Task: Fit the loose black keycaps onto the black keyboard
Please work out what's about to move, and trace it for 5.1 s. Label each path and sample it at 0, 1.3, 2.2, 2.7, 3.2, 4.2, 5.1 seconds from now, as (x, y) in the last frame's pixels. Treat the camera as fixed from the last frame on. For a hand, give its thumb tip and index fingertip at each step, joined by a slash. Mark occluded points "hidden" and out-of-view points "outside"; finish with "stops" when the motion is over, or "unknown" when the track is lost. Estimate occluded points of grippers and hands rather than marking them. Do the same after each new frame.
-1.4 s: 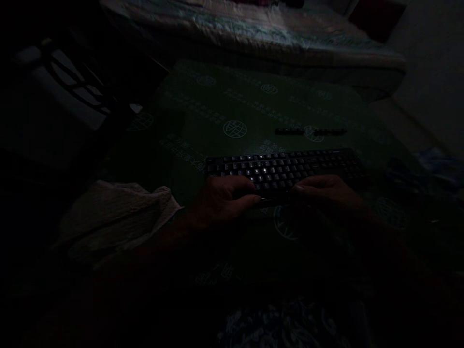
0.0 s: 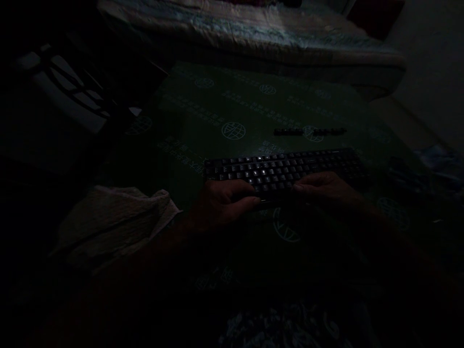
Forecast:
long black spacebar keycap: (274, 197) (264, 198) (261, 201) (261, 200) (262, 200) stops
left hand: (256, 200)/(256, 203) (249, 204)/(249, 209) (237, 204)/(242, 216) (241, 204)/(245, 214) (245, 201)/(248, 207) (247, 194)/(244, 207) (252, 197)/(247, 205)
right hand: (293, 190)/(296, 199) (301, 206)/(285, 191) (301, 218)/(285, 194) (300, 212)/(285, 190) (299, 211)/(285, 189) unknown

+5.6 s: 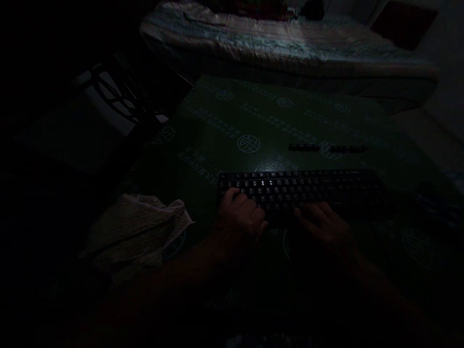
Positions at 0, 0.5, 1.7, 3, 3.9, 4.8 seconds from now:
left hand: (265, 218)/(258, 222) (268, 216)/(258, 220) (272, 222)/(264, 222) (268, 220)/(260, 218) (272, 223)/(264, 225) (252, 198)/(254, 200)
right hand: (304, 223)/(293, 214) (298, 225)/(294, 214) (297, 224)/(294, 213) (285, 233)/(280, 219) (283, 236)/(277, 224) (293, 233)/(286, 224)

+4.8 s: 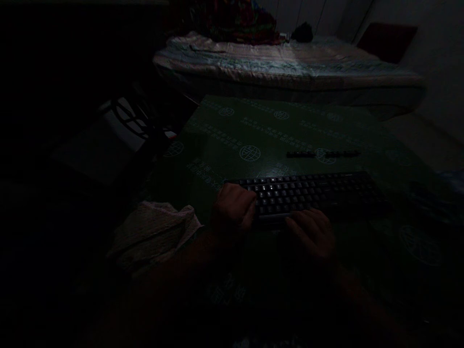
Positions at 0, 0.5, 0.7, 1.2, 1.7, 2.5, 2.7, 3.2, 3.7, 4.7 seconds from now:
left hand: (255, 200)/(256, 202) (260, 214)/(262, 198) (261, 213)/(262, 198) (262, 214)/(264, 201) (263, 214)/(264, 201) (265, 216)/(265, 204) (265, 217)/(265, 204) (261, 209)/(263, 201) (259, 205)/(261, 199) (258, 203)/(260, 199)
right hand: (293, 232)/(287, 223) (281, 236)/(273, 224) (281, 236)/(273, 225) (282, 235)/(273, 225) (313, 215)/(311, 203) (285, 237)/(274, 225) (285, 237)/(274, 225) (284, 236)/(274, 225) (284, 236)/(275, 225) (303, 223)/(299, 208)

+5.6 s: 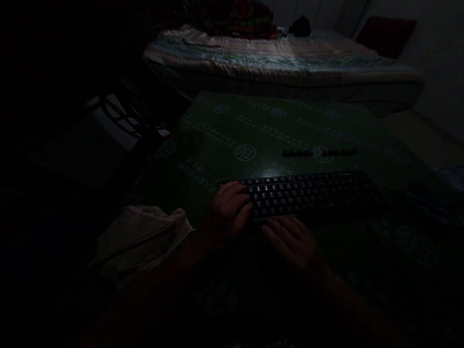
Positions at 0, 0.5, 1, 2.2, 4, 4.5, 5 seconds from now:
left hand: (250, 203)/(252, 201) (248, 202)/(251, 199) (249, 203)/(252, 199) (252, 158)/(254, 159) (230, 175)/(232, 179) stops
right hand: (275, 244)/(264, 231) (279, 242)/(267, 230) (288, 238)/(276, 226) (279, 246)/(271, 238) (286, 153)/(286, 155) (277, 155)/(278, 149) (315, 188)/(309, 185)

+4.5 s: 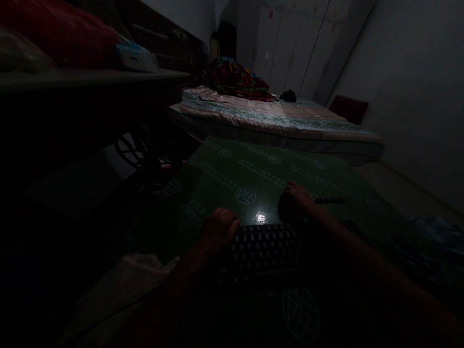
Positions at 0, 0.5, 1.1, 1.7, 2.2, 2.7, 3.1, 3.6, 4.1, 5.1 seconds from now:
left hand: (236, 221)/(237, 223) (239, 219)/(237, 220) (241, 219)/(238, 221) (241, 220)/(239, 223) (245, 218)/(244, 220) (303, 283)/(305, 282) (306, 302)/(310, 289) (308, 311)/(311, 291) (300, 281)/(302, 274) (286, 254)/(284, 248)
right hand: (279, 200)/(279, 194) (317, 238)/(312, 234) (313, 271)/(307, 266) (312, 274)/(308, 266) (316, 272)/(310, 266) (318, 299)/(305, 287) (317, 312)/(303, 298) (324, 318)/(305, 299) (325, 295)/(311, 284) (316, 276)/(308, 273)

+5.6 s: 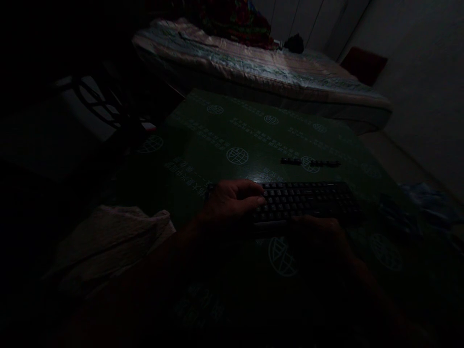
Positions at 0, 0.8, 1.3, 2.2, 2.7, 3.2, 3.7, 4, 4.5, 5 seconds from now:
left hand: (266, 201)/(266, 196) (256, 195)/(256, 191) (246, 192)/(246, 187) (232, 172)/(231, 169) (224, 169)/(224, 167) (224, 174)/(224, 172) (229, 177)/(230, 177) (230, 177)/(231, 178) stops

